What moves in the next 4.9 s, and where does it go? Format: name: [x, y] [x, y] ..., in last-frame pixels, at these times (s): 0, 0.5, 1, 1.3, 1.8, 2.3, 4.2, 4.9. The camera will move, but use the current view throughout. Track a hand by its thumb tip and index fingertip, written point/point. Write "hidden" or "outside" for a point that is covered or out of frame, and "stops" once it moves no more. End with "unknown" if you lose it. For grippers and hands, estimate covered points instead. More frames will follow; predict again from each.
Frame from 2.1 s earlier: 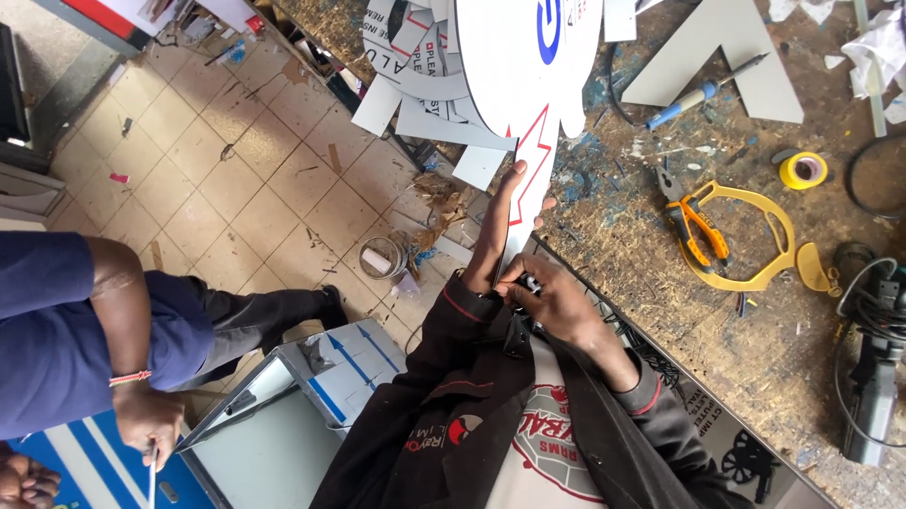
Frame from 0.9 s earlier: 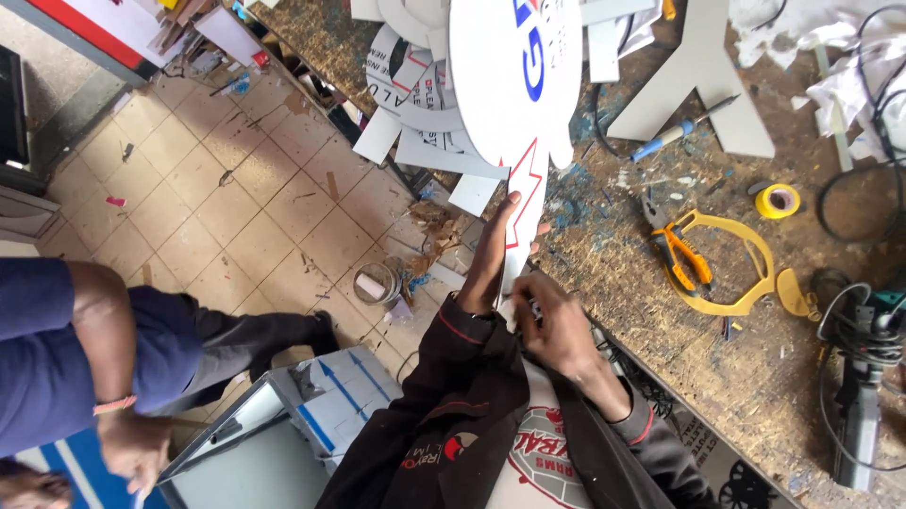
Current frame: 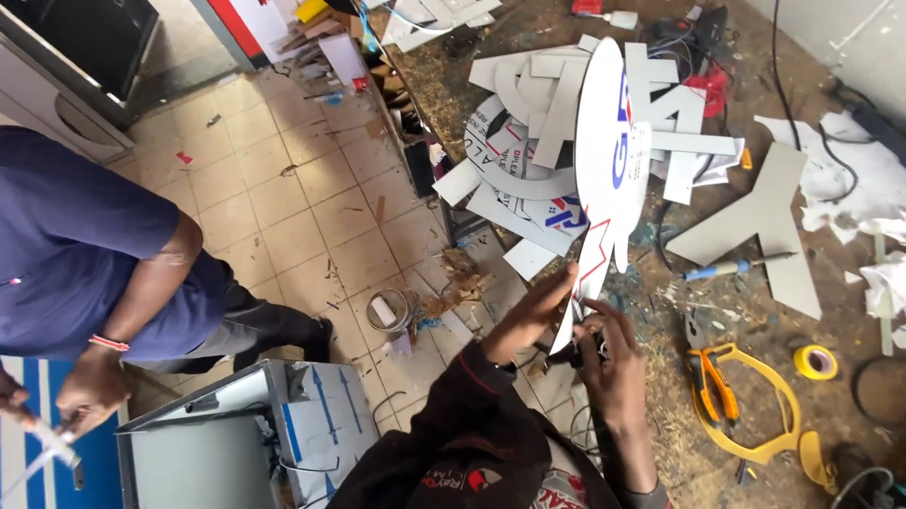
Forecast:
white butterfly-shaped cut-out panel: [606, 184] [602, 187] [662, 203] [685, 188] [687, 186] [728, 178] [619, 132] [717, 184]
crumpled black and white protective film: [587, 346] [604, 318] [596, 331] [650, 262] [729, 258] [670, 226] [713, 312] [720, 227]
left hand: [578, 300]/[586, 271] [583, 383]/[590, 263] [596, 293]/[598, 247] [594, 233]/[598, 197] [565, 224]/[571, 197] [602, 209]/[598, 213] [551, 137]/[517, 118] [604, 185]/[590, 160]
right hand: [584, 327]/[582, 317] [595, 301]/[596, 300] [602, 296]/[602, 295] [672, 248]/[670, 247] [798, 275]/[810, 270] [701, 181]/[697, 197] [809, 298]/[827, 293] [762, 164]/[775, 182]

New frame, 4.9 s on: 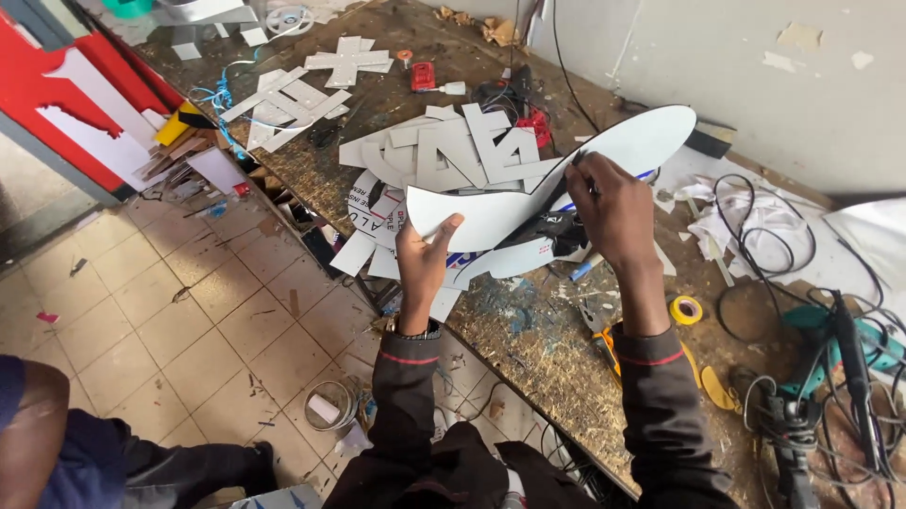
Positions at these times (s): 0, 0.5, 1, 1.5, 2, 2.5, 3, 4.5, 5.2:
white butterfly-shaped cut-out panel: [545, 195] [543, 179] [548, 196] [551, 202] [562, 192] [580, 208] [580, 210] [527, 168] [522, 223]
crumpled black and white protective film: [559, 226] [574, 223] [580, 214] [594, 220] [589, 257] [594, 256] [592, 254] [588, 314] [595, 330]
left hand: [463, 220]/[447, 203] [480, 198]/[460, 190] [479, 214]/[462, 198] [487, 209]/[467, 199] [487, 202]/[468, 195] [524, 210]/[500, 187] [559, 247]/[529, 220] [517, 200]/[503, 192] [519, 241]/[505, 228]
right hand: [566, 172]/[581, 182] [626, 204]/[603, 223] [632, 151]/[646, 149] [656, 175]/[648, 194] [600, 271]/[593, 279] [609, 219]/[645, 224] [586, 228]/[603, 233] [586, 344]/[596, 346] [638, 290]/[615, 296]

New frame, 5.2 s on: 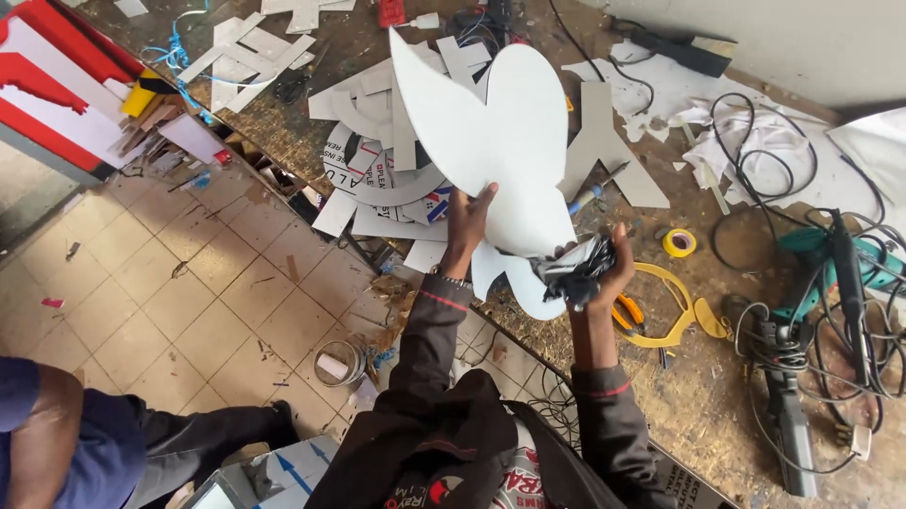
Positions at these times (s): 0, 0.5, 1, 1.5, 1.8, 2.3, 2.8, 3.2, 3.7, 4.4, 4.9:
white butterfly-shaped cut-out panel: [503, 163] [450, 156] [434, 181] [415, 211] [445, 233] [502, 86] [492, 84] stops
crumpled black and white protective film: [578, 269] [575, 317] [732, 343] [568, 339] [522, 352] [425, 169] [404, 210] [436, 216] [407, 205] [429, 223] [438, 225]
white oval letter O cut-out: [379, 167] [379, 167] [379, 167] [379, 167] [379, 167] [379, 167] [379, 167] [379, 167] [379, 167] [381, 142] [374, 176]
left hand: [498, 182]/[483, 170] [422, 163]/[401, 157] [393, 183]/[378, 177] [367, 221]/[364, 221] [356, 231]/[373, 222] [404, 208]/[427, 214] [392, 186]/[392, 176] [432, 192]/[445, 198] [364, 166]/[352, 180] [351, 157]/[352, 165] [334, 207]/[335, 213]
right hand: [620, 224]/[597, 232] [615, 317]/[610, 308] [769, 428]/[822, 435] [573, 295]/[547, 283] [507, 297]/[518, 283] [432, 106]/[436, 117] [401, 187]/[407, 172] [437, 176]/[441, 171] [401, 190]/[410, 185] [431, 192]/[427, 198] [430, 181]/[429, 198]

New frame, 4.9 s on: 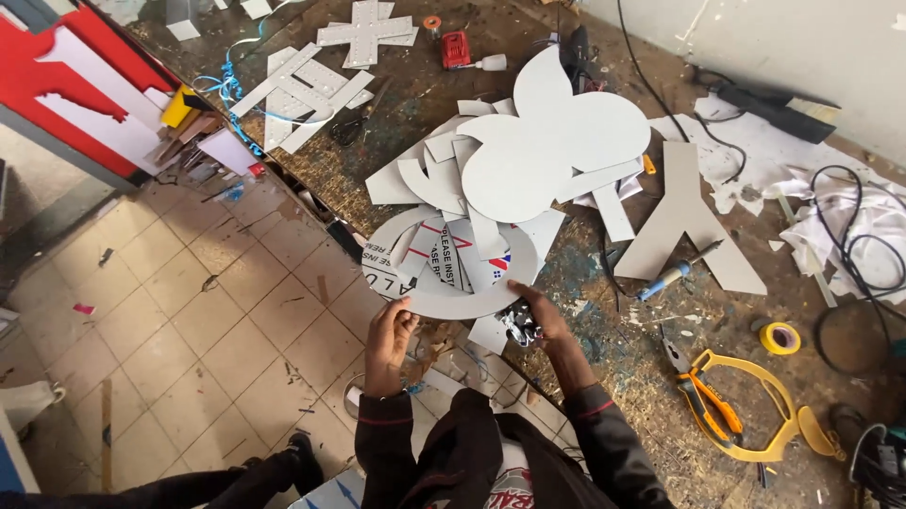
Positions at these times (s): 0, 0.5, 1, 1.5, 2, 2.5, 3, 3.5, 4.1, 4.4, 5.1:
crumpled black and white protective film: [521, 325] [550, 376] [560, 425] [551, 294] [548, 282] [560, 324] [552, 364] [645, 372] [551, 380] [570, 395] [567, 410]
white oval letter O cut-out: [450, 263] [510, 295] [510, 322] [501, 340] [472, 347] [390, 326] [588, 364] [519, 297] [576, 287] [563, 307] [581, 280]
left hand: [407, 298]/[407, 303] [408, 315]/[426, 300] [422, 316]/[475, 310] [417, 341]/[473, 340] [397, 358]/[458, 358] [316, 373]/[375, 336] [491, 371]/[517, 379] [410, 339]/[459, 321] [498, 323]/[545, 312] [472, 310]/[525, 308] [484, 304]/[543, 277]
right hand: [517, 279]/[508, 289] [553, 334]/[544, 333] [534, 425]/[525, 412] [513, 299]/[537, 290] [505, 288]/[536, 278] [520, 315]/[521, 296] [519, 326]/[521, 323] [616, 358]/[609, 341] [506, 389]/[527, 356] [535, 389]/[535, 370] [536, 397]/[537, 393]

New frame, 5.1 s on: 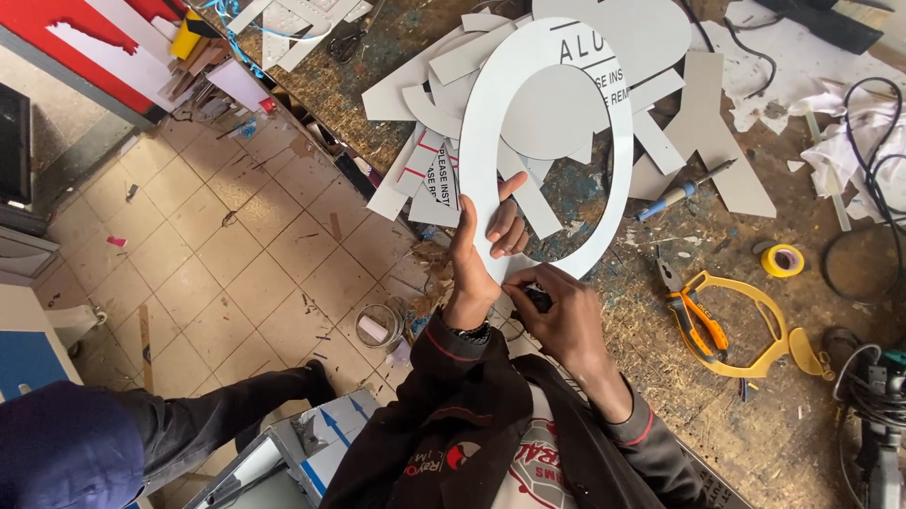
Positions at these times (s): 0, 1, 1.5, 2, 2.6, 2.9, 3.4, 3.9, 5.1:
crumpled black and white protective film: [537, 300] [525, 313] [519, 317] [543, 303] [518, 313] [516, 315] [516, 312] [522, 319] [519, 322]
white oval letter O cut-out: [546, 153] [554, 157] [521, 160] [534, 163] [508, 155] [493, 159] [507, 159] [503, 165] [555, 196]
left hand: [459, 195]/[523, 173] [455, 214]/[523, 193] [453, 227]/[509, 198] [467, 238]/[513, 204] [457, 227]/[499, 194] [459, 224]/[494, 194] [465, 225]/[502, 198] [455, 226]/[502, 202] [480, 225]/[536, 219]
right hand: [508, 287]/[509, 283] [498, 302]/[498, 302] [494, 304]/[494, 305] [518, 295]/[515, 293] [495, 299]/[493, 296] [503, 297]/[501, 296] [505, 299]/[503, 300] [500, 304]/[497, 303] [492, 317]/[502, 295]

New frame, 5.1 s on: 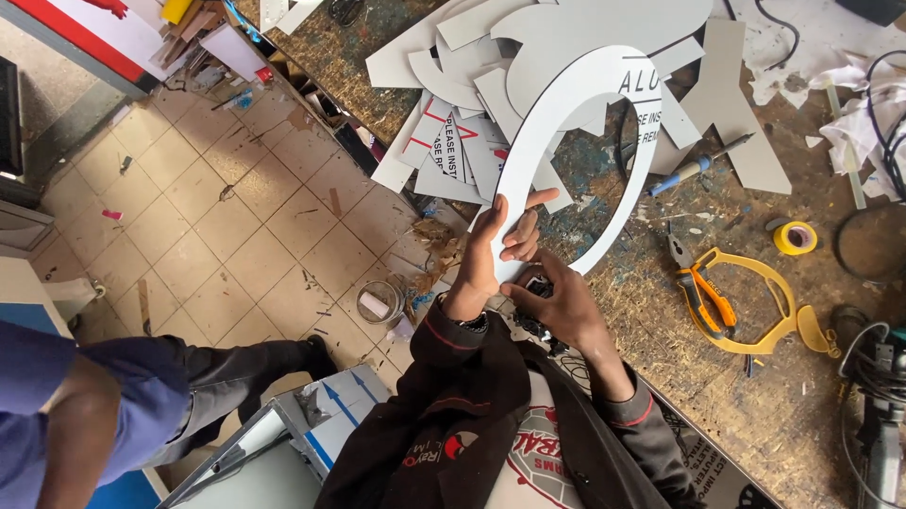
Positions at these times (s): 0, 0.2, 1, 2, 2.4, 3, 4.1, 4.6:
crumpled black and white protective film: [535, 297] [532, 296] [529, 287] [536, 290] [536, 290] [551, 287] [536, 291] [552, 286]
white oval letter O cut-out: [578, 167] [588, 169] [499, 136] [508, 147] [520, 154] [521, 161] [513, 153] [510, 155]
left hand: [499, 197]/[556, 192] [502, 197]/[559, 196] [457, 195]/[489, 224] [462, 191]/[509, 198] [467, 191]/[510, 173] [466, 190]/[511, 172] [476, 191]/[512, 172] [460, 189]/[502, 171]
right hand: [508, 292]/[518, 270] [509, 287]/[520, 269] [504, 271]/[501, 268] [509, 279]/[507, 273] [513, 279]/[511, 273] [527, 275]/[525, 269] stops

